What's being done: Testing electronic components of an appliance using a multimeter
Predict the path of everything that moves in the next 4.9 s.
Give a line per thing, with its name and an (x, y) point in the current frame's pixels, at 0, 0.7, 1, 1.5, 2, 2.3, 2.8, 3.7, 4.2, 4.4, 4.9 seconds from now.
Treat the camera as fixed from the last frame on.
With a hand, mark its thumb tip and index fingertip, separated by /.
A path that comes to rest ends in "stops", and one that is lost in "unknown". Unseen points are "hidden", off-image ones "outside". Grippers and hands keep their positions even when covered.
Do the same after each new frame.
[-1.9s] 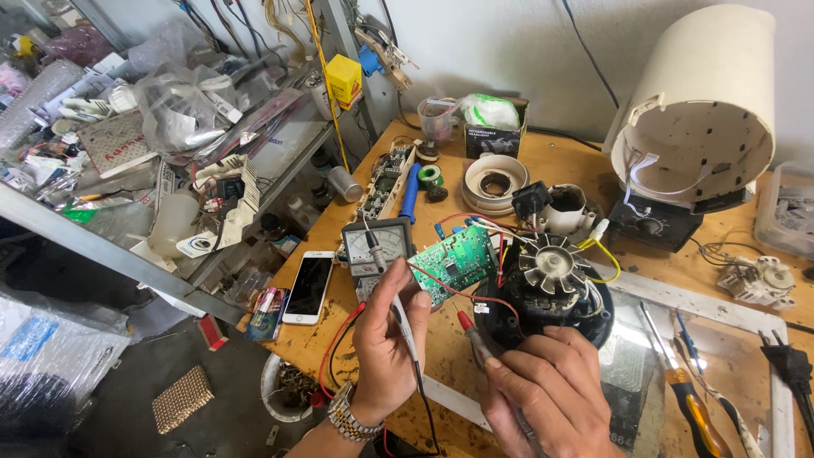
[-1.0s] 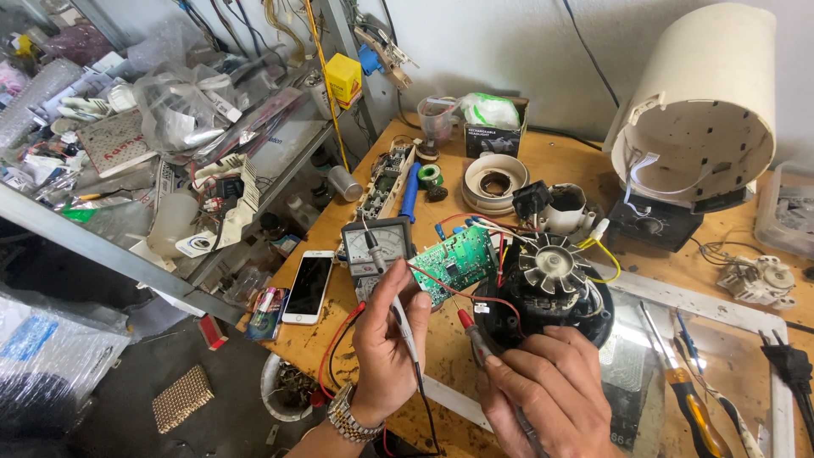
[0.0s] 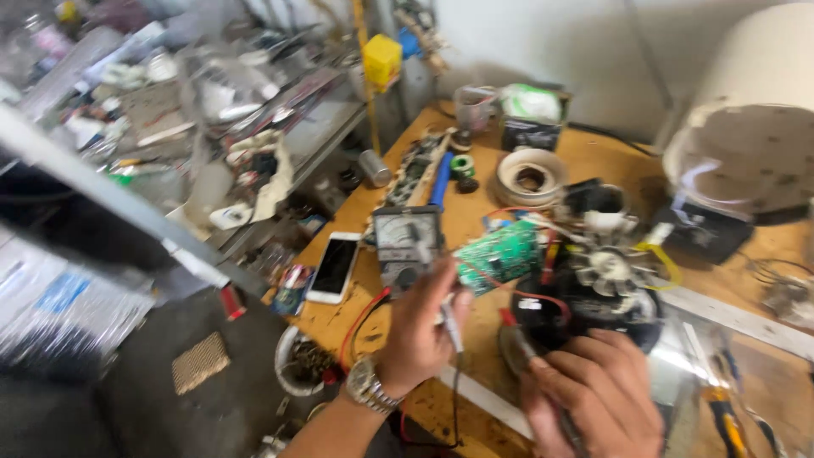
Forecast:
red-tipped multimeter probe: (535, 365) (537, 361) (538, 363) (541, 367) (545, 367) (546, 366) (518, 364) (525, 359) stops
black-tipped multimeter probe: (444, 305) (441, 280) (446, 293) (435, 285) (435, 288) (435, 288) (434, 278) stops
left hand: (470, 296)/(453, 262) (493, 299)/(458, 265) (472, 291)/(470, 284) (488, 302)/(463, 271) (485, 303)/(461, 272) (486, 302)/(461, 270) (471, 300)/(439, 241) (469, 297)/(455, 245) (467, 297)/(446, 244) stops
right hand: (523, 372)/(532, 370) (524, 366)/(534, 366) (523, 367)/(532, 368) (531, 373)/(539, 369) (539, 377)/(542, 370) (539, 374)/(541, 370) (522, 373)/(513, 376) (520, 365)/(521, 366) (519, 364)/(520, 363) stops

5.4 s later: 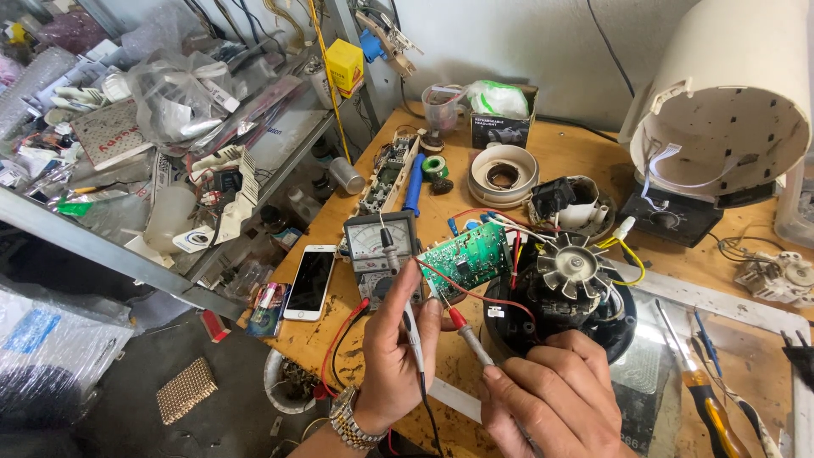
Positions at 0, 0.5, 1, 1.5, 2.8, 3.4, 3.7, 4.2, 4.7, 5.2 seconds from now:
red-tipped multimeter probe: (490, 366) (491, 367) (492, 365) (494, 363) (490, 357) (499, 355) (494, 353) (486, 352) (492, 346) (494, 349)
right hand: (487, 379)/(489, 375) (488, 376)/(490, 376) (489, 377)/(490, 375) (490, 380)/(493, 374) (489, 390)/(489, 364) (488, 373)/(495, 362) (490, 383)/(493, 359) (486, 386)/(485, 357) (487, 374)/(488, 350) (494, 384)/(493, 353)

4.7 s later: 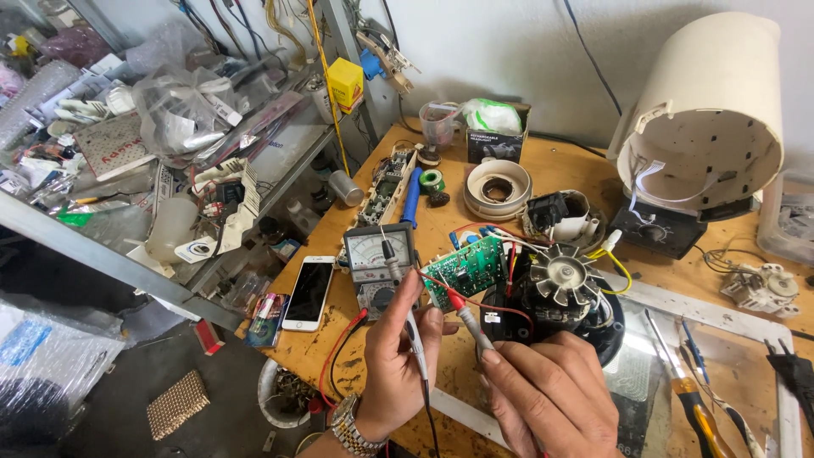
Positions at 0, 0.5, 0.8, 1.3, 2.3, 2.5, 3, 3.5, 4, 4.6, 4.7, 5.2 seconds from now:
red-tipped multimeter probe: (488, 350) (491, 352) (492, 351) (550, 346) (511, 339) (512, 342) (496, 354) (526, 387) (507, 361) (508, 395) (517, 399) (523, 418)
right hand: (484, 377)/(485, 354) (491, 385)/(490, 356) (493, 384)/(490, 358) (537, 372)/(551, 358) (505, 355)/(509, 340) (503, 357)/(509, 348) (492, 369)/(495, 362) (518, 395)/(533, 403) (503, 363)/(505, 365) (510, 408)/(509, 418) (517, 417)/(515, 422) (524, 441)/(530, 440)

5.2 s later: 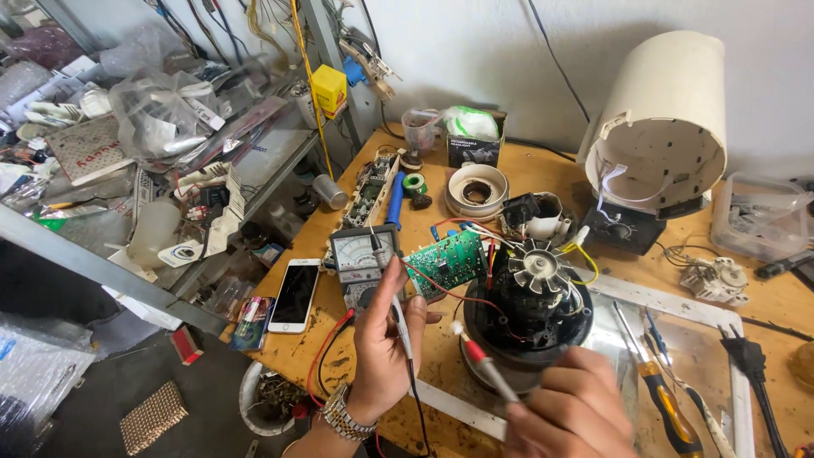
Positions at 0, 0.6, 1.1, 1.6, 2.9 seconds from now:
red-tipped multimeter probe: (506, 392) (536, 332) (514, 334) (504, 323) (507, 333)
right hand: (507, 412)/(513, 412) (525, 354)/(539, 331) (505, 350)/(510, 334) (500, 344)/(501, 322) (500, 351)/(505, 335)

